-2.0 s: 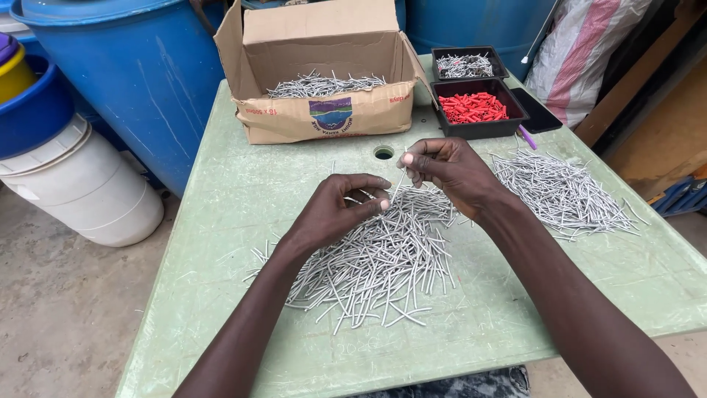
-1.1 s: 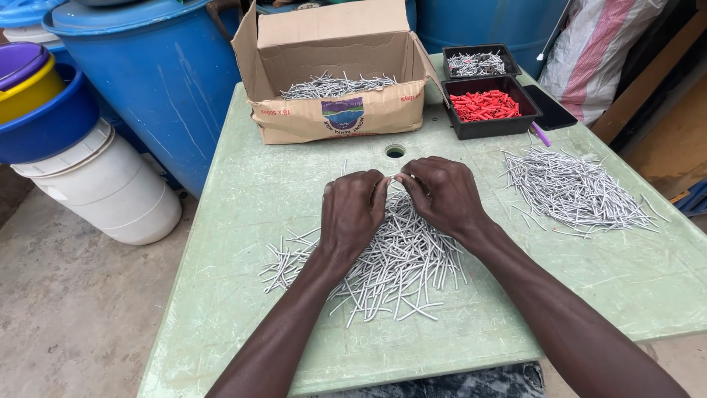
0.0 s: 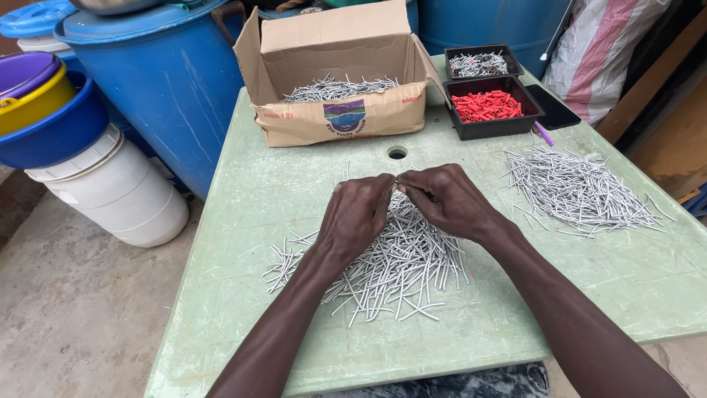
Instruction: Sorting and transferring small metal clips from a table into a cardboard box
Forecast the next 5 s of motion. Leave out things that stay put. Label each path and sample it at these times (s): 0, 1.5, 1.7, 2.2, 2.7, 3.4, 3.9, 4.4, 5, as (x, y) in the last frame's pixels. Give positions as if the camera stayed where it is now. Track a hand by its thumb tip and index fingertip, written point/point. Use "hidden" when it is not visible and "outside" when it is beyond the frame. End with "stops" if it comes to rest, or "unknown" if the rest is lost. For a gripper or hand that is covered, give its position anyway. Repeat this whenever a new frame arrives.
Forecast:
short grey wire piece: (395, 184) (400, 171) (399, 169) (397, 165) (393, 170) (399, 150) (402, 150) (400, 144) (389, 154)
left hand: (390, 187)/(393, 199) (391, 174)/(386, 200) (402, 167)/(399, 190) (393, 172)/(398, 161) (383, 171)/(389, 181) (392, 154)/(402, 172) (394, 154)/(411, 173) (388, 154)/(395, 169) (384, 158)/(368, 176)
right hand: (405, 186)/(394, 191) (406, 171)/(419, 193) (404, 177)/(415, 199) (402, 170)/(392, 162) (404, 168)/(404, 176) (400, 133)/(400, 159) (406, 125)/(410, 164) (412, 124)/(397, 140) (397, 150)/(402, 148)

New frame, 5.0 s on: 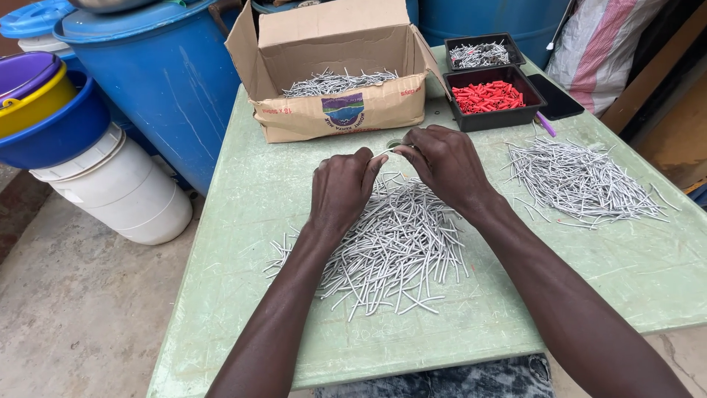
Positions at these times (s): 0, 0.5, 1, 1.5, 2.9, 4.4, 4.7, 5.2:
short grey wire piece: (389, 151) (391, 148) (396, 150) (398, 155) (397, 177) (386, 7) hidden hidden
left hand: (384, 155)/(368, 173) (384, 153)/(379, 184) (392, 156)/(394, 166) (388, 160)/(391, 172) (393, 179)/(404, 191) (347, 150)/(332, 128) (353, 165)/(356, 149) (343, 229)/(353, 225)
right hand: (397, 147)/(403, 145) (394, 144)/(404, 160) (404, 150)/(397, 158) (405, 154)/(400, 160) (403, 172)/(386, 176) (381, 9)/(385, 16) (377, 121)/(361, 92) (384, 240)/(369, 227)

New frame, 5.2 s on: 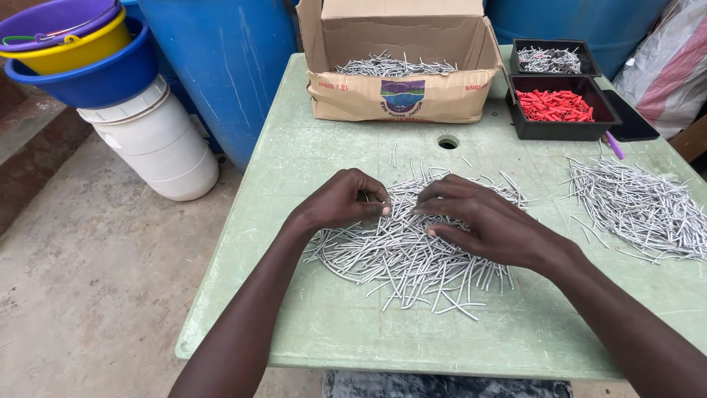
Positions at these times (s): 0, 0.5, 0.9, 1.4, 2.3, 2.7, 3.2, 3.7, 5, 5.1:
short grey wire piece: hidden (375, 208) (343, 181) (316, 248) (453, 157) (450, 164) (451, 157) (459, 155) (442, 157) (441, 150)
left hand: (383, 215)/(394, 212) (371, 195)/(378, 191) (359, 197)/(367, 182) (340, 264)/(337, 260) (442, 158)/(433, 173) (447, 160)/(433, 178) (446, 162)/(442, 174) (453, 161)/(458, 165) (447, 160)/(451, 161) (445, 157)/(448, 155)
right hand: (430, 232)/(415, 217) (406, 230)/(390, 220) (411, 218)/(405, 213) (423, 223)/(408, 209) (465, 156)/(468, 156) (461, 158)/(465, 166) (462, 154)/(468, 177) (470, 157)/(456, 157) (443, 174)/(448, 138) (441, 171)/(444, 140)

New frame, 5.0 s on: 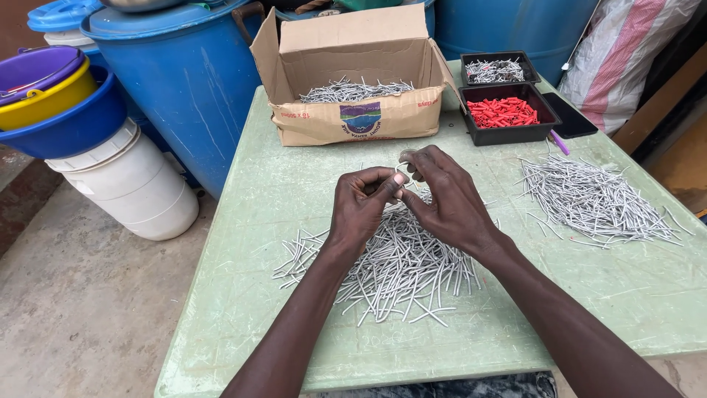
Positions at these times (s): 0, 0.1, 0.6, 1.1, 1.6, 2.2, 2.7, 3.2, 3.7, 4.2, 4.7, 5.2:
short grey wire piece: (399, 174) (397, 168) (395, 170) (403, 173) (408, 174) (425, 161) (434, 166) (444, 179) (443, 208) (423, 198) (428, 170) (435, 153)
left hand: (404, 176)/(408, 177) (401, 173)/(405, 172) (398, 173)/(403, 175) (408, 180)/(411, 179) (398, 186)/(412, 183) (412, 170)/(420, 173) (425, 181)/(428, 169) (438, 190)/(446, 195) (429, 209)/(441, 222) (409, 197)/(415, 212) (413, 165)/(425, 176) (427, 158)/(431, 176)
right hand: (400, 190)/(402, 156) (398, 187)/(399, 158) (398, 187)/(392, 168) (411, 180)/(406, 172) (420, 183)/(422, 187) (439, 161)/(440, 165) (440, 174)/(442, 179) (452, 179)/(441, 184) (455, 207)/(438, 217) (435, 193)/(432, 203) (436, 163)/(430, 181) (446, 151)/(447, 168)

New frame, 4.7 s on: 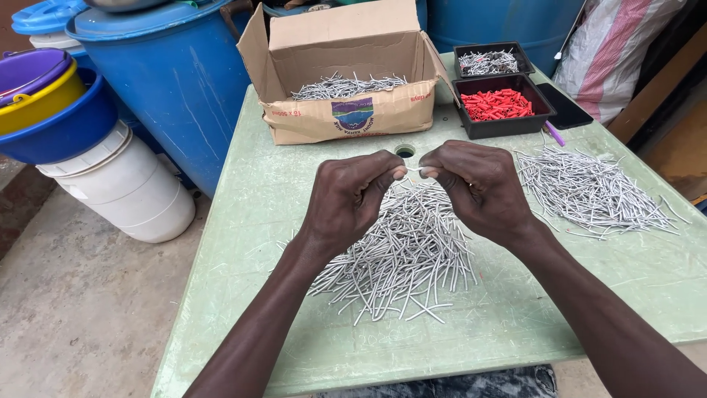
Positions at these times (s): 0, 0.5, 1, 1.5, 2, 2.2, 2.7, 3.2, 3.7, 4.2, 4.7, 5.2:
short grey wire piece: (414, 169) (421, 152) (428, 149) (400, 116) (388, 37) (395, 43) hidden hidden hidden hidden hidden hidden
bunch of grey wire pieces: (403, 245) (403, 245) (403, 245) (403, 245) (403, 245) (403, 245) (403, 245) (399, 235) (397, 241) (398, 236) (402, 231) (403, 224)
left hand: (399, 164)/(412, 175) (412, 157)/(418, 175) (417, 146)/(426, 169) (366, 124)/(383, 137) (349, 100)/(376, 119) (345, 156)/(351, 153) (309, 319)/(283, 237) (355, 260)/(367, 212) (351, 295)/(337, 216) (385, 286)/(370, 204) (397, 272)/(389, 193) (402, 257)/(398, 186)
right hand: (422, 162)/(418, 180) (432, 149)/(434, 167) (439, 149)/(426, 166) (401, 119)/(390, 122) (391, 30)/(383, 45) (388, 44)/(393, 53) (465, 211)/(444, 176) (444, 221)/(428, 195) (445, 236)/(449, 205) (436, 267)/(426, 198) (425, 268)/(412, 195) (419, 255)/(406, 196)

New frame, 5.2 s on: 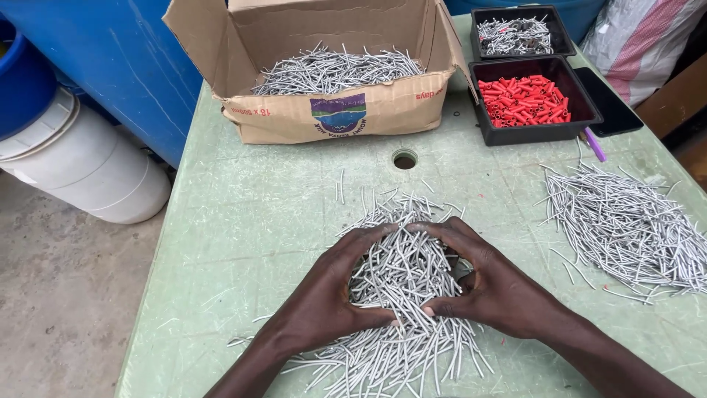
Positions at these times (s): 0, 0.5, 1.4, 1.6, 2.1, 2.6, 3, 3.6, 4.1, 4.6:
bunch of grey wire pieces: (401, 270) (405, 264) (372, 207) (351, 186) outside (311, 75) (322, 74) (342, 74) (327, 64) (332, 69)
left hand: (399, 319)/(396, 224) (405, 310)/(405, 220) (380, 249)/(364, 163) (359, 226)/(342, 144) outside (296, 71)/(307, 34) (274, 98)/(274, 87) (292, 101)/(301, 94) (289, 64)/(311, 43) (278, 65)/(294, 53)
right hand: (420, 310)/(405, 228) (428, 298)/(410, 219) (393, 245)/(377, 162) (369, 222)/(360, 139) outside (312, 103)/(296, 67) (376, 66)/(363, 44) (404, 95)/(404, 72) (371, 78)/(355, 54) (395, 69)/(383, 80)

